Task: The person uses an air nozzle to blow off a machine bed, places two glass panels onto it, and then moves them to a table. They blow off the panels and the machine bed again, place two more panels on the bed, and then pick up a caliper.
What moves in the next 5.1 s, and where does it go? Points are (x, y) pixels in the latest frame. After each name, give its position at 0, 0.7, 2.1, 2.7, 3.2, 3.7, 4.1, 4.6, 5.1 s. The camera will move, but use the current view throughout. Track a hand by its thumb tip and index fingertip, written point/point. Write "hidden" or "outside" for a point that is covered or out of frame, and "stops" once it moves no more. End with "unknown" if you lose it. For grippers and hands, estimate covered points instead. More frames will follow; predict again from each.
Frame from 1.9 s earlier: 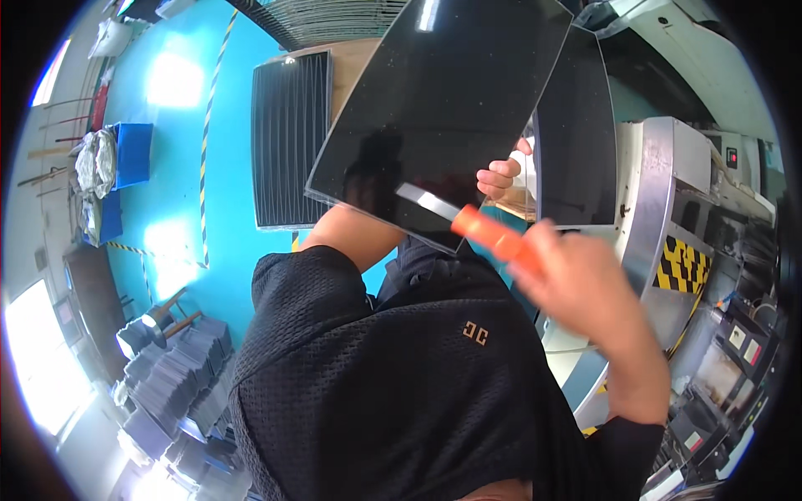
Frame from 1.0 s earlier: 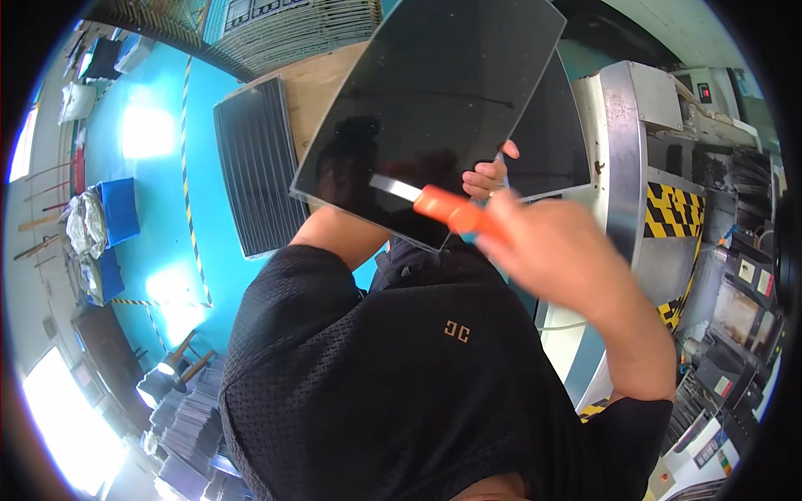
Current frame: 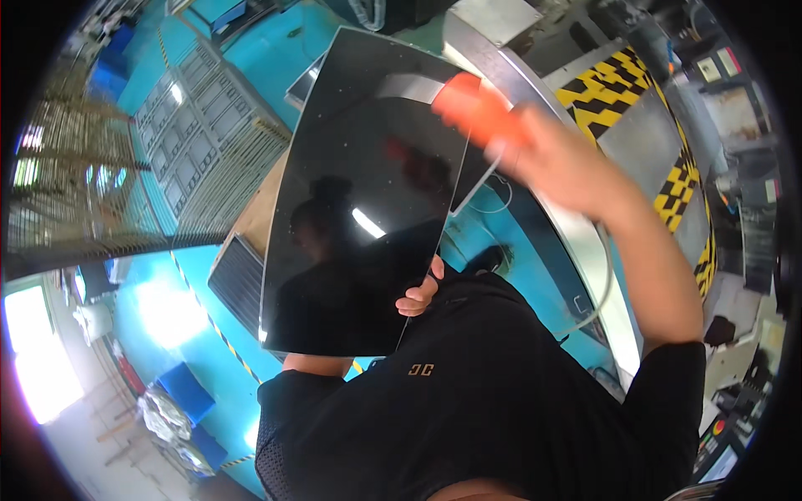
orange air blow gun: (481, 115) (672, 274) (666, 359) (666, 359) (666, 359) (666, 359) (666, 359) (665, 351) (606, 335)
black glass panel: (357, 200) (432, 218) (597, 318) (571, 345) (561, 293) (567, 273) (563, 298) (335, 278) (292, 231)
left hand: (395, 250)/(436, 286) (462, 280)/(465, 311) (588, 369)/(574, 384) (564, 364)/(558, 383) (587, 324)/(590, 337) (583, 315)/(584, 339) (572, 319)/(556, 347) (392, 225)/(418, 248) (358, 193)/(378, 194)
right hand: (495, 151)/(515, 144) (667, 290)/(668, 282) (491, 432)/(541, 402) (717, 277)/(714, 254) (498, 397)/(538, 363) (557, 378)/(621, 331) (637, 262)/(667, 235) (652, 357)/(667, 356) (602, 353)/(602, 334)

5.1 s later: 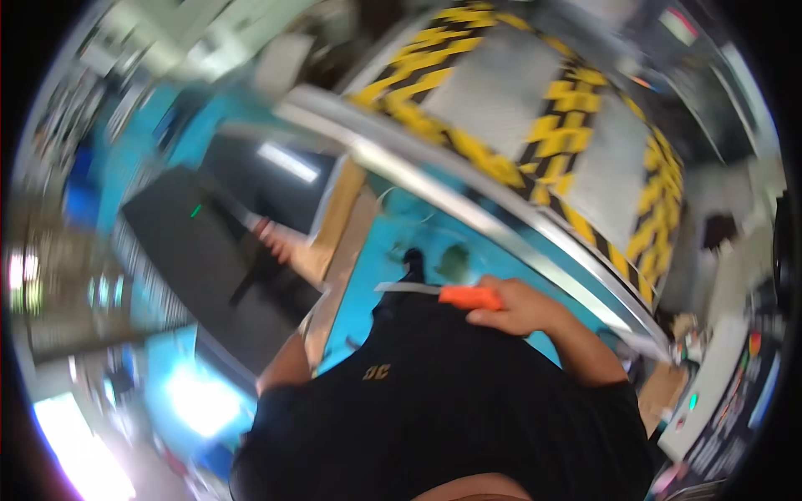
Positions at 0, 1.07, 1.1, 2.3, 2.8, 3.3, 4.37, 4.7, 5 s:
orange air blow gun: (474, 298) (632, 145) (654, 186) (665, 356) (665, 356) (665, 356) (685, 308) (543, 255) (382, 183)
black glass panel: (213, 269) (353, 120) (402, 96) (628, 190) (632, 182) (635, 185) (625, 175) stops
left hand: (255, 235)/(266, 231) (406, 130)/(409, 154) (412, 129)/(416, 152) (572, 199)/(592, 185) (570, 209)/(592, 186) (573, 209)/(594, 188) (594, 213)/(608, 186) (371, 175)/(372, 164) (309, 217)/(287, 207)
right hand: (472, 320)/(482, 300) (640, 172)/(640, 181) (649, 188)/(649, 199) (642, 238)/(640, 234) (640, 238)/(640, 236) (643, 239)/(642, 236) (664, 317)/(661, 318) (545, 277)/(556, 257) (396, 200)/(416, 179)

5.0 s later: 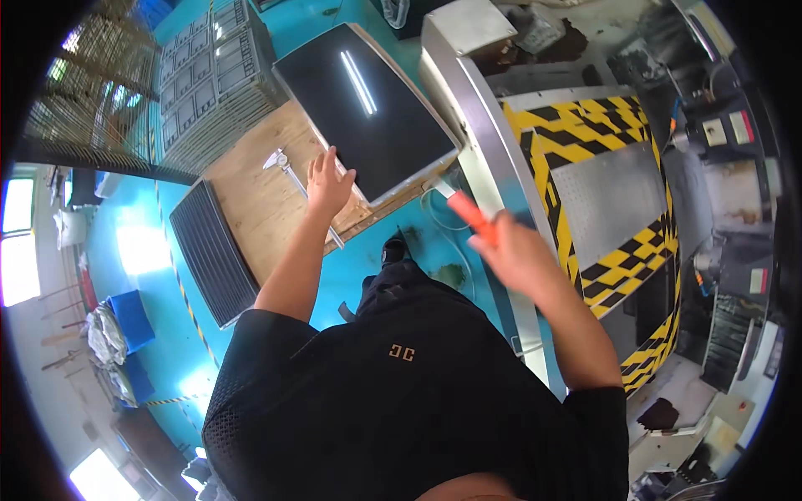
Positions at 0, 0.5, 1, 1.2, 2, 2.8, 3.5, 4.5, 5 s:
orange air blow gun: (475, 218) (353, 87) (480, 182) (510, 228) (505, 320) (581, 428) stops
black glass panel: (363, 113) (363, 113) (363, 113) (363, 113) (363, 113) (363, 113) (341, 122) (611, 204) (611, 196)
left hand: (351, 173)/(334, 149) (322, 102)/(306, 84) (352, 62)/(336, 47) (439, 161)/(440, 131) (435, 149)/(442, 135) (446, 157)/(458, 152) (329, 166)/(305, 143) (572, 180)/(564, 176) (566, 161)/(586, 159)
right hand: (474, 241)/(502, 229) (361, 103)/(385, 100) (472, 201)/(493, 206) (497, 247)/(516, 253) (493, 330)/(508, 331) (515, 394)/(513, 399) (487, 355)/(492, 353) (595, 268)/(599, 266) (603, 253)/(606, 254)

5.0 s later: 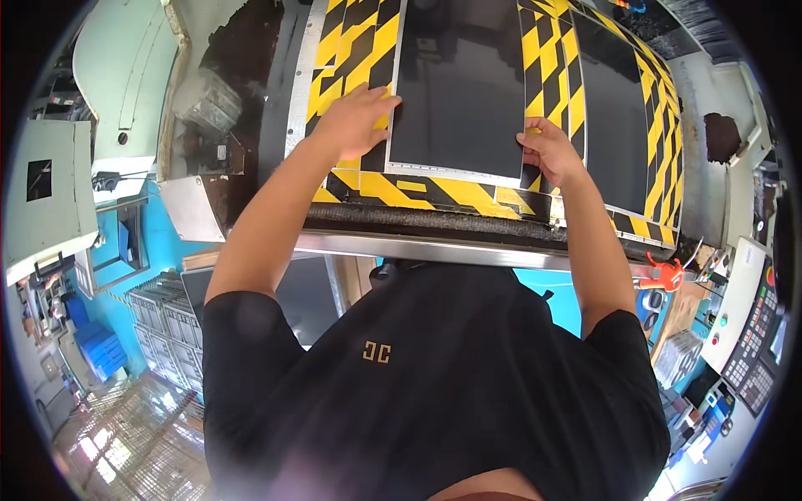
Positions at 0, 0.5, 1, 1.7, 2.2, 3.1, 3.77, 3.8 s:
orange air blow gun: (665, 276) (665, 276) (665, 276) (665, 276) (665, 276) (665, 276) (664, 199) (666, 176)
left hand: (385, 129)/(393, 96) (385, 153)/(401, 113) (386, 170)/(403, 113) (387, 168)/(405, 113) (377, 169)/(398, 116) (385, 153)/(386, 107) (493, 163)/(466, 119) (494, 161)/(466, 119)
right hand: (520, 133)/(523, 125) (519, 141)/(525, 134) (519, 143)/(526, 136) (518, 141)/(524, 134) (574, 189)/(572, 185) (707, 248)/(707, 254) (657, 209)/(663, 200) (660, 182)/(661, 180)

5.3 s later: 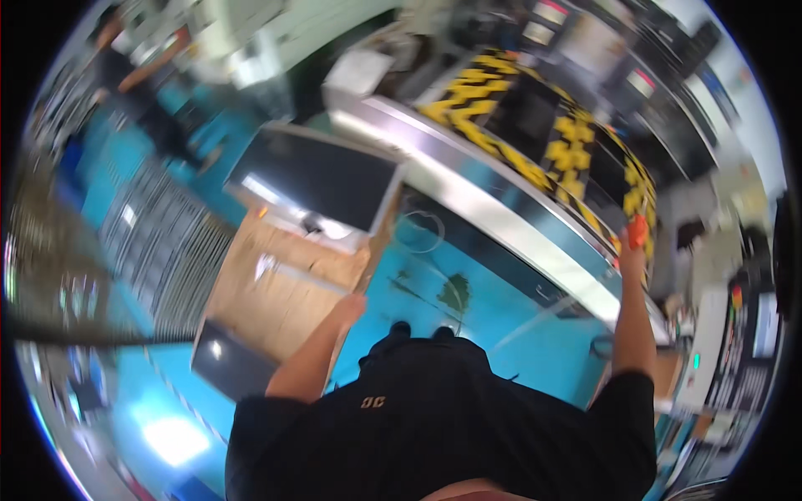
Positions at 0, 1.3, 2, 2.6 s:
left hand: (366, 305)/(366, 310) (472, 419)/(468, 415) (553, 480)/(551, 473) outside
right hand: (623, 231)/(625, 237) outside outside outside

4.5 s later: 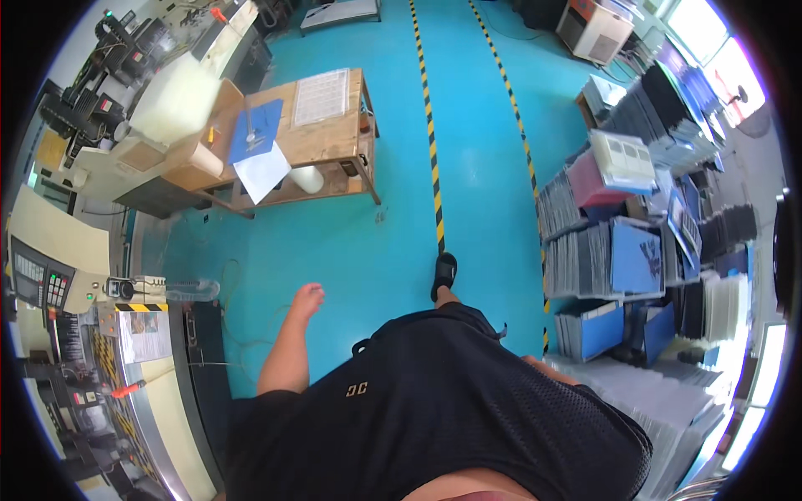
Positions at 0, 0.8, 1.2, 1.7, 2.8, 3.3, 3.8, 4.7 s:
left hand: (323, 292)/(322, 288) (325, 186)/(328, 188) (398, 254)/(403, 258) (496, 276)/(493, 278) (519, 458)/(517, 455) outside outside outside
right hand: (507, 375)/(511, 375) (460, 160)/(474, 164) (421, 101)/(425, 99) (369, 198)/(370, 198) outside outside outside outside

